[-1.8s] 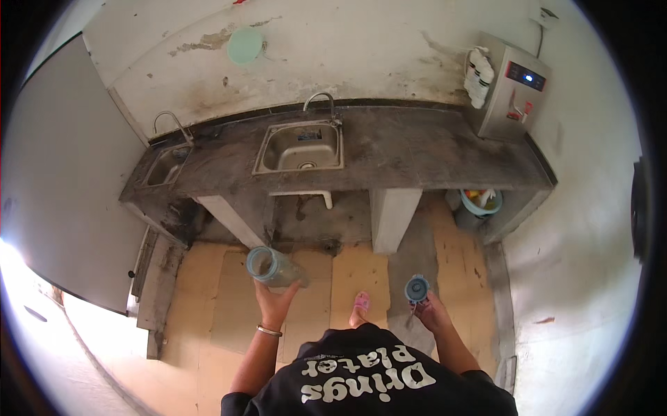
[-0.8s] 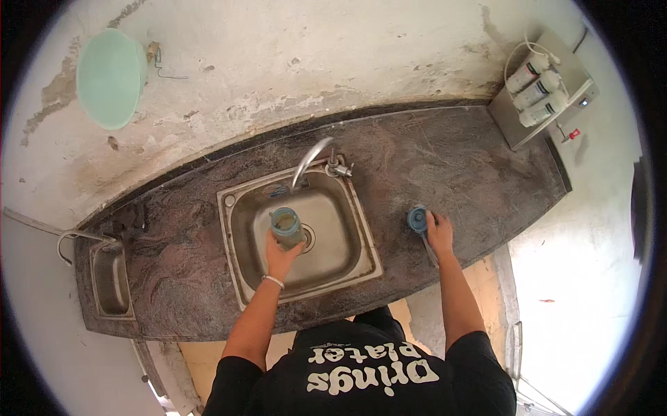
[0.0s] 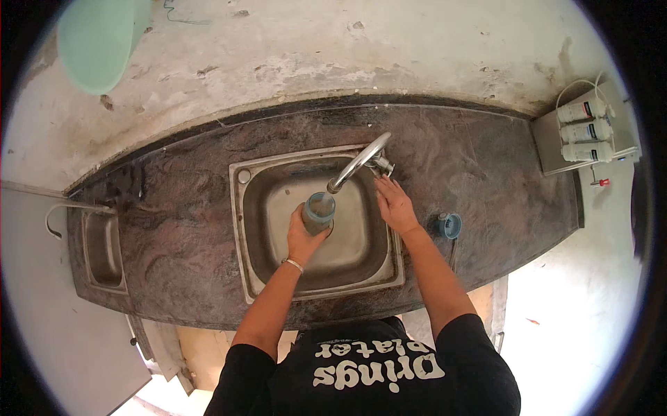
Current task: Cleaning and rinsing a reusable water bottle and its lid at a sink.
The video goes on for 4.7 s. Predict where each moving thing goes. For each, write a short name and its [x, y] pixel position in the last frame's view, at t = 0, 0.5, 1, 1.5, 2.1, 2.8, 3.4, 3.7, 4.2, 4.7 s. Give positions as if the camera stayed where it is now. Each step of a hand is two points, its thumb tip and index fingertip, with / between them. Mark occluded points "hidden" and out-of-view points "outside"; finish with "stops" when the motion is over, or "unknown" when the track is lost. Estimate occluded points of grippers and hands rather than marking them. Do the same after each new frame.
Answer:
translucent water bottle with blue rim: [318, 213] [303, 203] [309, 204] [324, 212] [311, 232] [274, 232] [312, 213] [312, 212] [317, 212] [296, 221]
blue bottle lid with strap: [449, 226] [449, 226] [449, 226] [449, 226] [449, 226] [449, 226] [449, 226] [449, 226] [445, 226] [346, 207]
left hand: [328, 229]/[303, 205] [302, 223]/[284, 197] [316, 221]/[297, 193] [338, 229]/[325, 205] [317, 244]/[302, 216] [269, 258]/[256, 232] [321, 235]/[303, 200] [323, 229]/[306, 204] [330, 228]/[316, 203] [313, 237]/[293, 213]
right hand: [379, 195]/[377, 181] [379, 233]/[379, 220] [384, 240]/[383, 228] [386, 244]/[385, 232] [387, 251]/[387, 238] [383, 259]/[381, 248] [382, 257]/[380, 246] [386, 260]/[383, 250] [434, 238]/[463, 224] [344, 226]/[357, 198]

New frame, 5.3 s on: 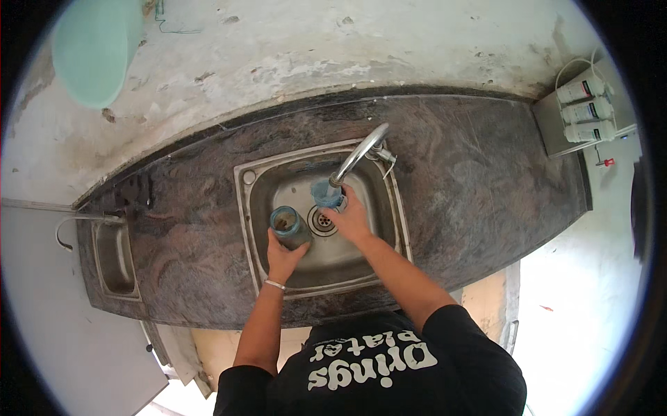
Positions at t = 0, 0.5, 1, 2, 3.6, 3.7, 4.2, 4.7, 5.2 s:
translucent water bottle with blue rim: [290, 228] [291, 226] [316, 206] [312, 218] [291, 254] [294, 255] [312, 228] [329, 219] [318, 204]
blue bottle lid with strap: [328, 194] [330, 201] [367, 229] [367, 225] [328, 213] [327, 210] [344, 209] [379, 227] [381, 226]
left hand: [307, 243]/[282, 223] [309, 242]/[283, 221] [326, 224]/[305, 198] [325, 228]/[313, 208] [275, 232]/[295, 233] [276, 234]/[296, 235] [294, 210]/[312, 211] [339, 230]/[323, 210] [332, 230]/[314, 201]
right hand: [325, 211]/[340, 185] [330, 218]/[343, 192] [364, 242]/[379, 223] [366, 237]/[377, 213] [324, 223]/[338, 202] [324, 226]/[339, 200] [342, 223]/[357, 198] [376, 240]/[393, 222] [377, 242]/[393, 220]

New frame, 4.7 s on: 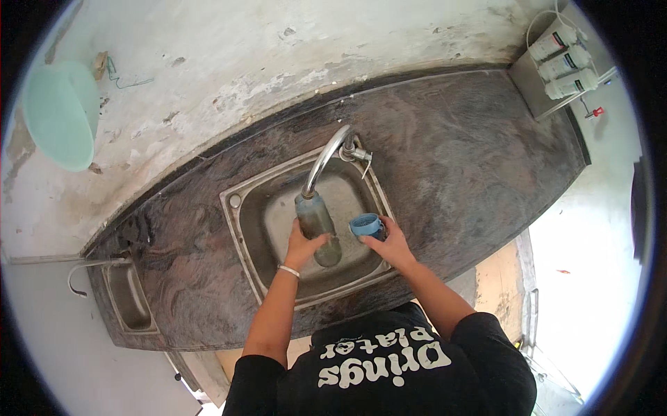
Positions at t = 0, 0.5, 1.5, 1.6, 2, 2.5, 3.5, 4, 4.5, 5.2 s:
translucent water bottle with blue rim: [318, 227] [304, 215] [310, 224] [311, 236] [315, 265] [300, 268] [181, 256] stops
blue bottle lid with strap: [366, 227] [367, 225] [370, 233] [369, 237] [367, 238] [364, 244] [401, 177] stops
left hand: [328, 236]/[310, 219] [322, 237]/[299, 212] [313, 236]/[298, 213] [312, 241]/[298, 221] [300, 248]/[315, 247] [279, 252]/[300, 251] [196, 256]/[170, 253] [201, 263]/[176, 259] [313, 216]/[312, 207] [312, 209]/[307, 198]
right hand: [364, 240]/[380, 218] [365, 242]/[380, 217] [367, 253]/[378, 227] [366, 251]/[378, 226] [365, 246]/[378, 228] [364, 251]/[377, 232] [400, 196]/[416, 164] [404, 202]/[413, 175] [306, 221]/[310, 218] [305, 207]/[312, 208]

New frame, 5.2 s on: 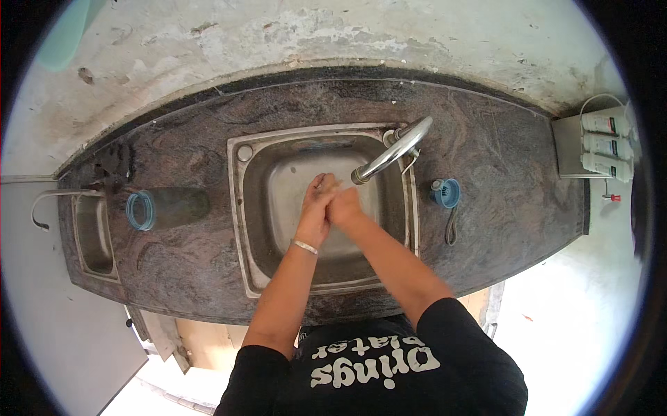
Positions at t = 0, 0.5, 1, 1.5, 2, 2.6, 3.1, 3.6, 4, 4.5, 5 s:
left hand: [333, 189]/[327, 174] [365, 211]/[353, 202] [318, 197]/[341, 193] [300, 200]/[333, 184] [329, 165]/[345, 168] [340, 194]/[339, 192] [332, 193]/[330, 183] [336, 203]/[340, 177] [327, 211]/[327, 183] [331, 211]/[331, 185] [331, 216]/[333, 193]
right hand: [322, 183]/[327, 186] [326, 170]/[328, 171] [289, 193]/[291, 194] [272, 191]/[275, 197] [335, 172]/[333, 162] [318, 202]/[318, 198] [309, 208]/[304, 192] [322, 183]/[333, 164] [320, 186]/[327, 185] [323, 182]/[323, 181] [319, 188]/[321, 188]

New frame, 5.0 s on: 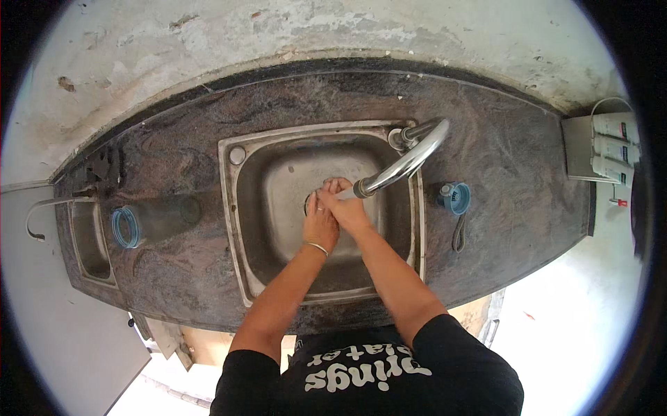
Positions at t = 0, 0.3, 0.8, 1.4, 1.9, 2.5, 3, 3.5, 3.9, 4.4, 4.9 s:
left hand: [335, 218]/[337, 193] [335, 211]/[336, 185] [340, 219]/[344, 211] [328, 183]/[331, 182] [330, 180]/[320, 174] [325, 186]/[332, 190] [321, 182]/[336, 188] [324, 193]/[329, 185] [324, 194]/[330, 191] [313, 191]/[326, 195] [327, 196]/[334, 184]
right hand: [322, 190]/[324, 189] [322, 183]/[325, 180] [329, 192]/[331, 193] [324, 175]/[312, 183] [330, 182]/[331, 184] [327, 194]/[322, 203] [330, 190]/[328, 204] [353, 177]/[324, 173] [380, 180]/[348, 167] [383, 190]/[347, 174] [388, 187]/[356, 170]

